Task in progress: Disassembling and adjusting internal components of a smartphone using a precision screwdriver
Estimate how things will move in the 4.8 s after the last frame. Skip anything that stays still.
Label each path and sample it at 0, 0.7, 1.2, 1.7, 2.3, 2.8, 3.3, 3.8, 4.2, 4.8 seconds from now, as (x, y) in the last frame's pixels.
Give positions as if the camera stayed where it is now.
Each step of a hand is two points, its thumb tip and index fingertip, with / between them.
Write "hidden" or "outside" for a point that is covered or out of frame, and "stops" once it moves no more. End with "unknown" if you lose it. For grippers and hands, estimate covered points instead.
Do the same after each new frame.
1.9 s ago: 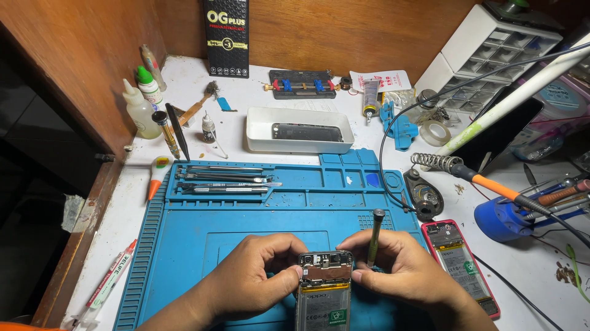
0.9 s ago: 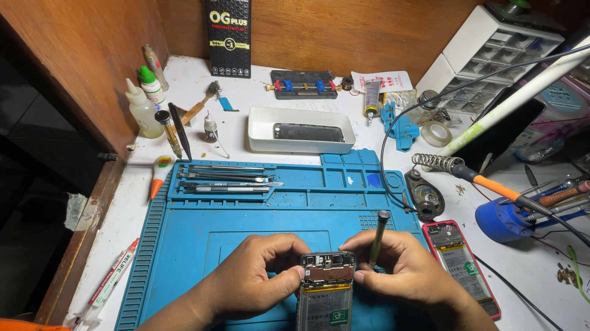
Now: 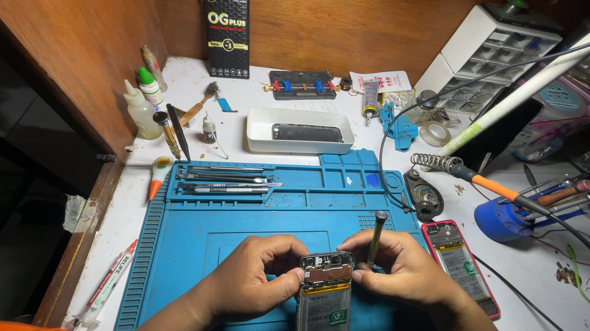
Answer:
opened black smartphone with exposed battery: (324, 304) (324, 303) (327, 303) (321, 299) (316, 297) (316, 295) (316, 293) (315, 293) (315, 295) (308, 284)
green precision screwdriver with black cap: (375, 242) (378, 256) (376, 249) (374, 220) (363, 234) (363, 225) stops
left hand: (301, 273)/(310, 273) (300, 272)/(307, 272) (305, 274)/(321, 265) (299, 261)/(310, 262) (301, 256)/(300, 258) (301, 255)/(299, 257) (303, 255)/(298, 255) (302, 254)/(299, 255) (303, 255)/(293, 257) (292, 259)/(271, 265)
right hand: (352, 276)/(341, 252) (351, 266)/(343, 250) (358, 264)/(355, 252) (365, 232)/(355, 216) (367, 242)/(357, 227) (338, 278)/(326, 261) (331, 272)/(334, 271) (332, 270)/(339, 273) (340, 281)/(335, 273) (285, 309)/(295, 290)

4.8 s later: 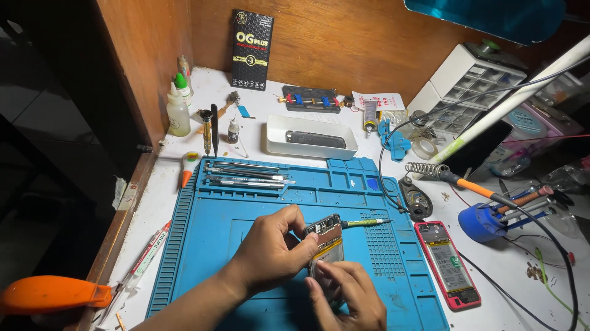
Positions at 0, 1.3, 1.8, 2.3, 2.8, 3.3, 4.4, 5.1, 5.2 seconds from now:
opened black smartphone with exposed battery: (328, 257) (329, 254) (326, 258) (327, 233) (327, 233) (315, 259) (319, 255) stops
green precision screwdriver with black cap: (365, 222) (365, 222) (365, 222) (365, 222) (365, 222) (365, 222) (372, 266) (365, 268) (365, 266)
left hand: (313, 238)/(296, 242) (309, 242)/(292, 244) (311, 223)/(308, 223) (317, 242)/(318, 231) (315, 237)/(323, 226) (300, 232)/(299, 207) (307, 255)/(308, 229) (306, 252)/(304, 233) (306, 253)/(303, 237)
right hand: (308, 278)/(317, 262) (307, 270)/(308, 272) (341, 265)/(334, 253) (343, 261)/(329, 235) (343, 282)/(331, 262) (341, 300)/(335, 264) (377, 271)/(390, 235) (361, 271)/(369, 252) (357, 269)/(367, 249)

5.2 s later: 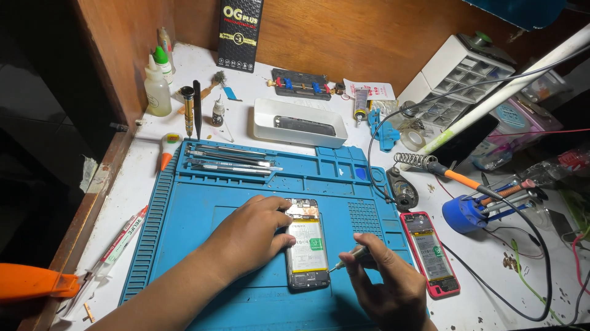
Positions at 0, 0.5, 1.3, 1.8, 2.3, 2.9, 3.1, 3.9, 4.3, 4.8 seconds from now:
green precision screwdriver with black cap: (353, 256) (353, 261) (354, 263) (352, 266) (349, 265) (350, 266) (352, 266) (347, 266) (349, 265) (352, 266)
left hand: (293, 241)/(291, 226) (293, 242)/(290, 226) (293, 243)/(290, 227) (295, 242)/(293, 227) (294, 244)/(290, 230) (295, 243)/(290, 231) (295, 242)/(290, 230) (294, 243)/(291, 229) (293, 244)/(290, 228) (309, 298)/(311, 201)
right hand: (346, 258)/(357, 238) (355, 266)/(355, 237) (364, 265)/(367, 261) (349, 270)/(380, 271) (341, 272)/(363, 263) (338, 276)/(358, 271) (350, 272)/(367, 266) (352, 268)/(367, 272) (346, 286)/(364, 258) (348, 275)/(368, 266)

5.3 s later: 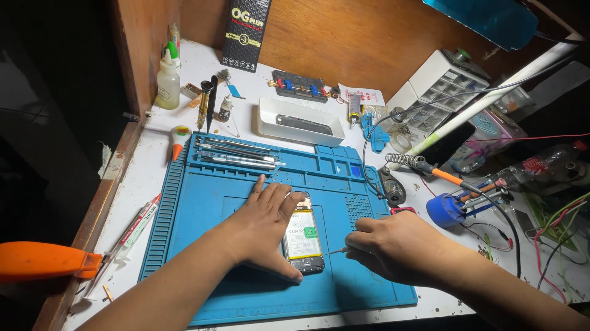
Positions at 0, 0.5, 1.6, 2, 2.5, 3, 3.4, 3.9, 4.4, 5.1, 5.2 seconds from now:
right hand: (348, 254)/(364, 251) (340, 252)/(360, 250) (339, 251)/(359, 251) (338, 250)/(358, 249) (338, 253)/(361, 255) (340, 249)/(348, 249) (335, 246)/(351, 244) (335, 247)/(342, 245) (337, 249)/(341, 242) (336, 247)/(347, 248) (332, 253)/(342, 254)

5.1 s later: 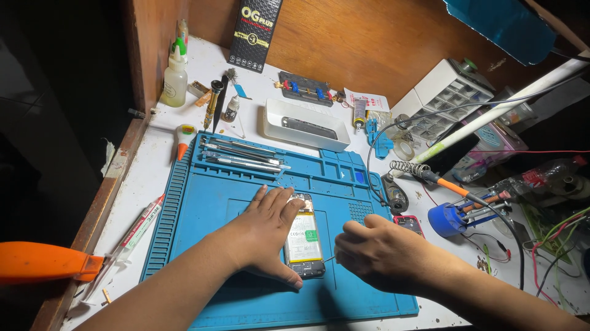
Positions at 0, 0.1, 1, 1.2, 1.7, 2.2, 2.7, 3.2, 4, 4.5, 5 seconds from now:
green precision screwdriver with black cap: (344, 253) (344, 255) (342, 252) (342, 254) (343, 256) (355, 251) (358, 250) (361, 248) (361, 248) (359, 260) (357, 266)
right hand: (342, 255)/(354, 256) (339, 261)/(349, 262) (342, 254)/(349, 251) (340, 255)/(338, 249) (335, 261)/(349, 266) (349, 254)/(347, 241) (337, 271)/(326, 261) (331, 201)/(329, 198) (352, 231)/(354, 227) (366, 268)/(364, 258) (360, 271)/(360, 268)

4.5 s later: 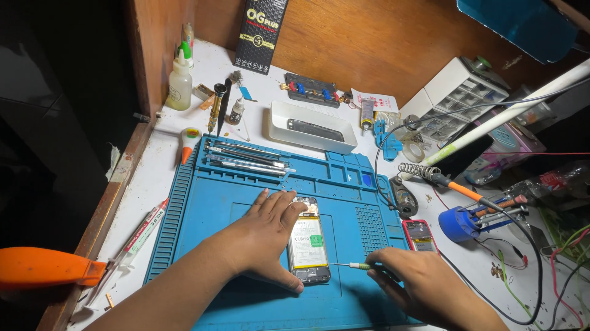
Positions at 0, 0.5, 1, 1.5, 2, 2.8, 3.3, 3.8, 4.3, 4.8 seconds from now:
green precision screwdriver with black cap: (365, 267) (362, 274) (353, 270) (351, 272) (351, 271) (351, 271) (350, 272) (348, 268) (351, 268) (354, 271)
right hand: (372, 275)/(370, 265) (365, 278)/(365, 275) (350, 272)/(377, 276) (351, 276)/(364, 273) (350, 269)/(358, 273) (345, 271)/(361, 270) (342, 273)/(357, 277) (335, 277)/(346, 274) (346, 266)/(356, 271) (351, 269)/(355, 276)

